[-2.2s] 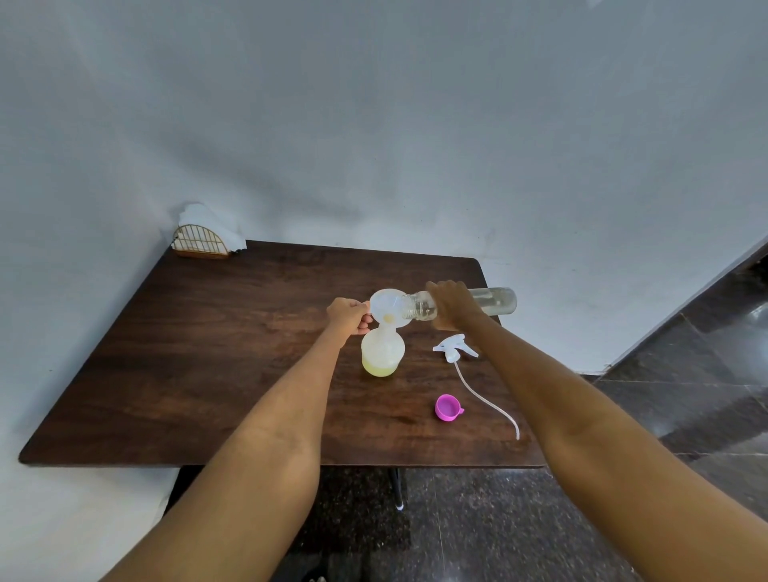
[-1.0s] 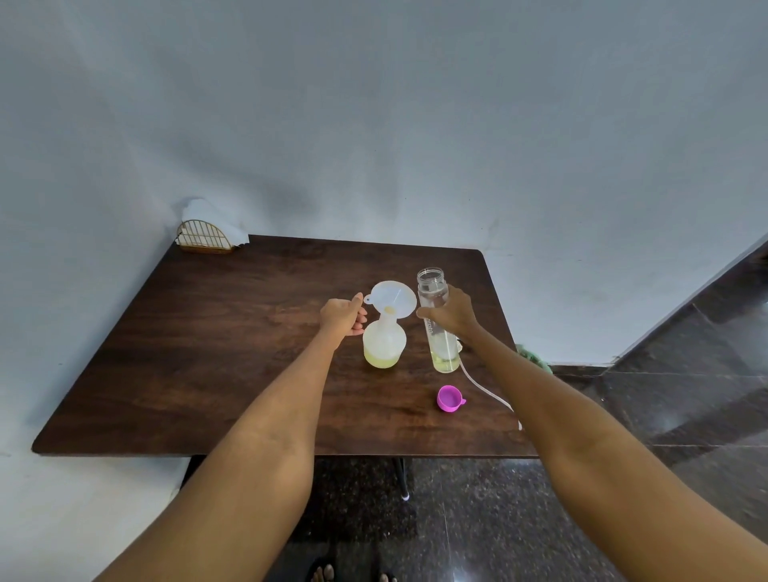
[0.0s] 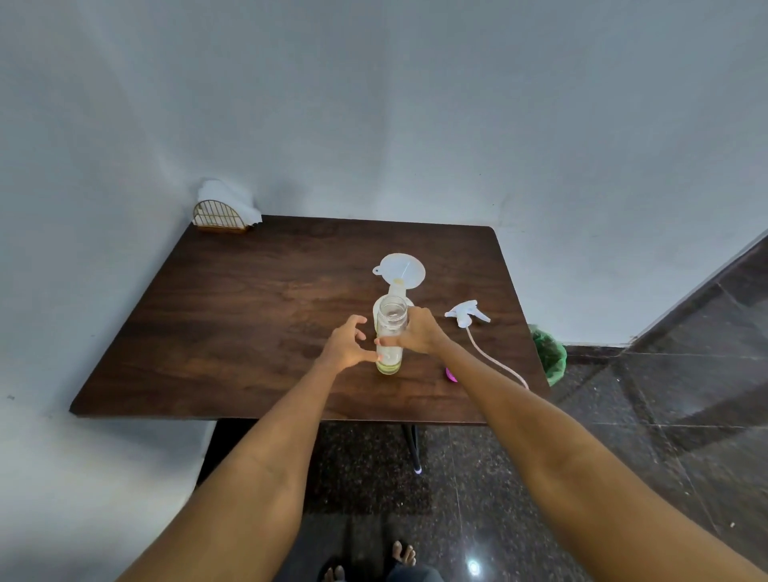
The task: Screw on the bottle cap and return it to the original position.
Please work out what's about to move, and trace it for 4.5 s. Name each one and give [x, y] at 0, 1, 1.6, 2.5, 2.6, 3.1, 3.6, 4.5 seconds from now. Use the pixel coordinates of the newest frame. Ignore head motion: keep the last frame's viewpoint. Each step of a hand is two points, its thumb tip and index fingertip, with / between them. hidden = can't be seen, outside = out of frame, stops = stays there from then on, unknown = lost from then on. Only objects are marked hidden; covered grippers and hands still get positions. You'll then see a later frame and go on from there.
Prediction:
purple bottle cap: [450, 374] hidden [405, 290] [377, 306] stops
left hand: [383, 361]/[364, 325] [396, 350]/[376, 324] [401, 349]/[375, 322] [395, 342]/[373, 318] stops
right hand: [378, 340]/[386, 320] [457, 367]/[448, 360] [395, 292]/[409, 279] [378, 318]/[376, 294] [364, 311]/[387, 295] [359, 296]/[401, 301] [369, 311]/[389, 301] [381, 321]/[372, 294]

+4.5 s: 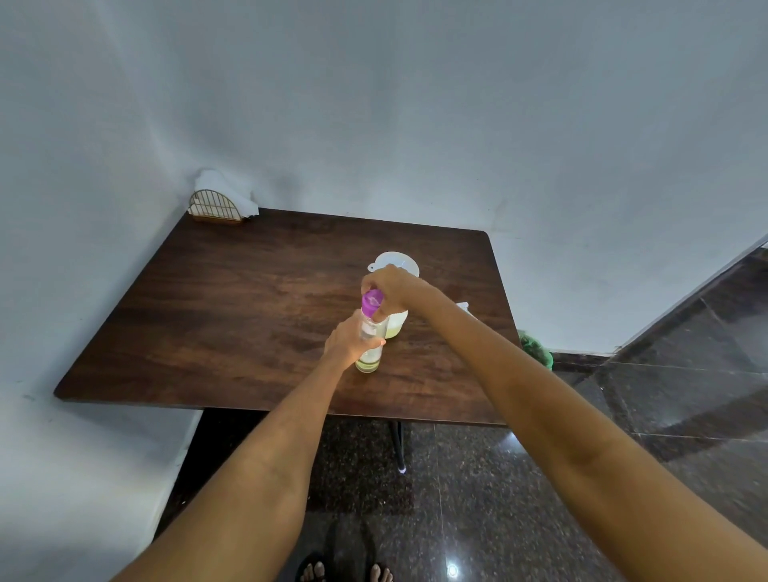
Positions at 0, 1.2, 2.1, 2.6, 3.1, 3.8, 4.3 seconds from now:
clear cylindrical bottle: [370, 340] [370, 338] [371, 337] [371, 337] [371, 339] [363, 339] [304, 316]
purple bottle cap: [372, 301] [371, 299] [374, 301] [374, 300] [376, 303] [364, 297] [308, 279]
left hand: [386, 341]/[366, 317] [385, 340]/[367, 313] [385, 340]/[368, 313] [384, 340]/[365, 313] [385, 339]/[367, 314] [377, 333]/[362, 319] [321, 307]/[300, 293]
right hand: [373, 318]/[366, 291] [378, 315]/[363, 293] [374, 290]/[368, 289] [374, 308]/[368, 284] [365, 273]/[384, 283] [364, 316]/[351, 289] [305, 296]/[295, 269]

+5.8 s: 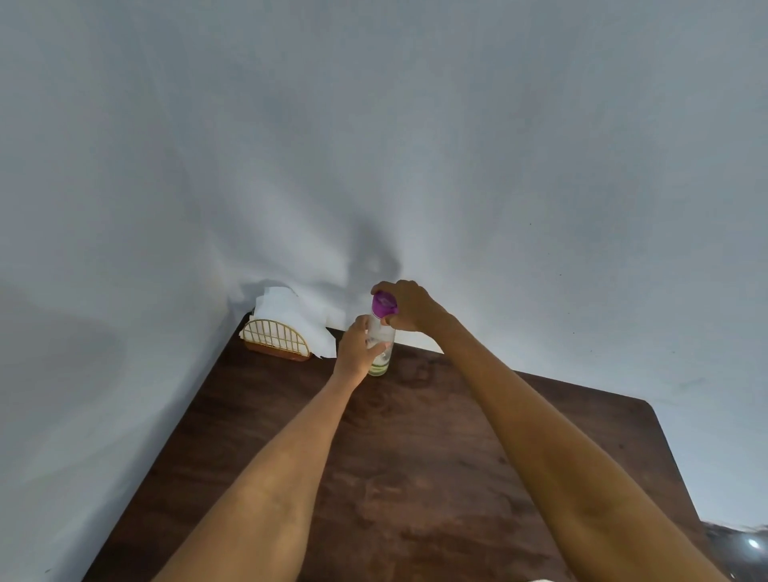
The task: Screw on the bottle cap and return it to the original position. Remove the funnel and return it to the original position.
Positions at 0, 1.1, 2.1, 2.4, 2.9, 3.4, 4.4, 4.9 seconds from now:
left hand: [386, 342]/[373, 329] [453, 521]/[438, 482] outside outside outside outside outside outside
right hand: [385, 323]/[375, 289] [482, 515]/[478, 464] outside/[621, 574] [640, 581]/[628, 556] outside outside outside outside

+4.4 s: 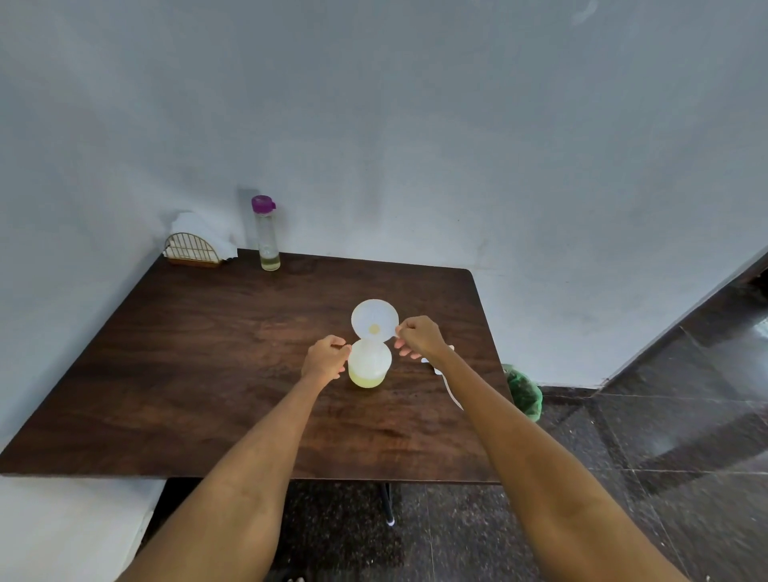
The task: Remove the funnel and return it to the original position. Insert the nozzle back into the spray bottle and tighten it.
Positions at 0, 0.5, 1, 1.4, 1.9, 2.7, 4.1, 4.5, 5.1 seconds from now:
white plastic funnel: [374, 320] [373, 286] [320, 258] [312, 252] [309, 258] [314, 265] stops
white trigger spray nozzle with tube: [434, 364] [434, 364] [434, 364] [434, 364] [434, 364] [435, 362] [434, 230] [427, 217] [418, 221]
left hand: [347, 344]/[340, 343] [361, 369]/[360, 339] [284, 310]/[288, 306] [284, 280]/[283, 272] [286, 283]/[288, 272] [347, 369]/[344, 336] [380, 348]/[367, 334] stops
right hand: [401, 327]/[395, 336] [397, 294]/[393, 301] [337, 267]/[340, 276] [331, 297]/[325, 280] [323, 275]/[322, 276] [437, 339]/[444, 344] [427, 235]/[434, 227] [417, 218]/[429, 211] [403, 223]/[424, 215]

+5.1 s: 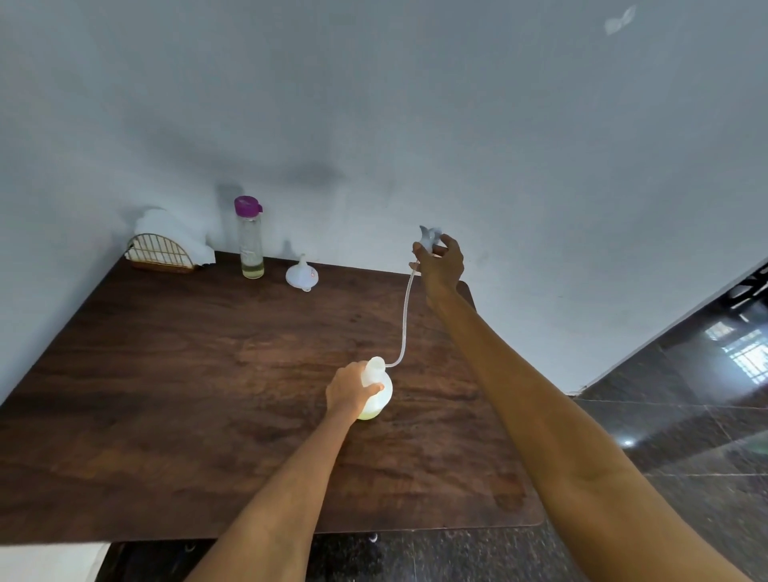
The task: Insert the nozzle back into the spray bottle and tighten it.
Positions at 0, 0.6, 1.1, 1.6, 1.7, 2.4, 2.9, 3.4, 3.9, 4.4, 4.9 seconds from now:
white trigger spray nozzle with tube: [428, 240] [410, 241] [383, 319] [385, 343] stops
translucent white spray bottle body: [376, 389] [376, 390] [375, 389] [366, 396] stops
right hand: [416, 245]/[438, 236] [391, 255]/[422, 238] [371, 336]/[389, 310] [365, 360]/[408, 339] [364, 359]/[407, 342] [374, 358]/[401, 343] [362, 360]/[402, 346] [376, 362]/[400, 343] [364, 365]/[395, 349] [369, 362]/[379, 354] [370, 362]/[371, 363]

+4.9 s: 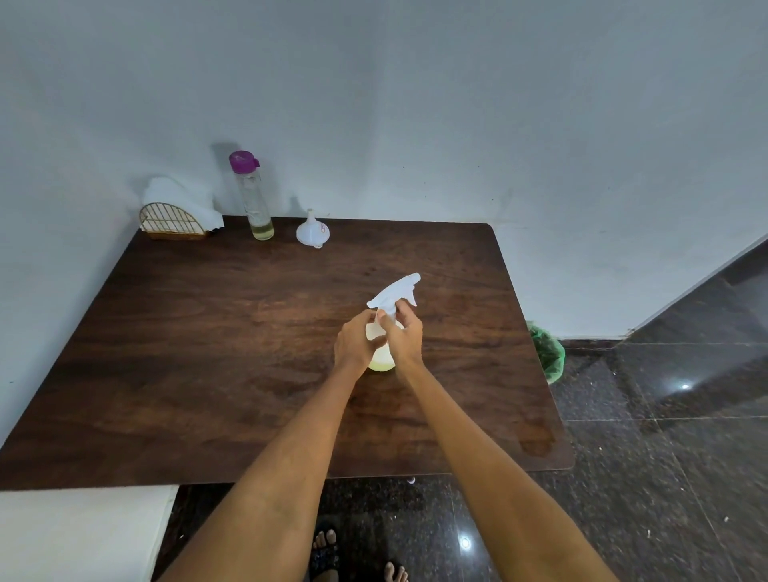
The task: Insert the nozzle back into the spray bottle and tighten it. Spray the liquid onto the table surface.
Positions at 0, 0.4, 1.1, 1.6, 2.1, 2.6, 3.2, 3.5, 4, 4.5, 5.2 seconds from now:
white trigger spray nozzle with tube: [395, 293] [395, 296] [397, 298] [395, 297] [394, 298] [395, 298] [364, 263] [360, 280] [359, 301] [323, 339] [336, 358]
translucent white spray bottle body: [382, 352] [375, 352] [382, 351] [370, 347] [376, 350] [374, 351] [377, 339] [373, 359] [378, 391] [373, 422] [362, 454]
left hand: [388, 333]/[380, 318] [381, 329]/[381, 322] [389, 335]/[380, 323] [376, 319]/[377, 327] [384, 330]/[377, 320] [381, 338]/[373, 327] [395, 357]/[357, 307] [397, 359]/[359, 333] [401, 410]/[359, 357] [287, 404]/[279, 385] [247, 401]/[240, 375]
right hand: [378, 313]/[380, 314] [377, 311]/[381, 313] [379, 312]/[380, 318] [375, 308]/[378, 317] [378, 308]/[380, 316] [376, 311]/[378, 316] [349, 291]/[356, 296] [348, 313]/[348, 312] [336, 296]/[348, 309] [300, 337]/[310, 356] [310, 354]/[339, 367]

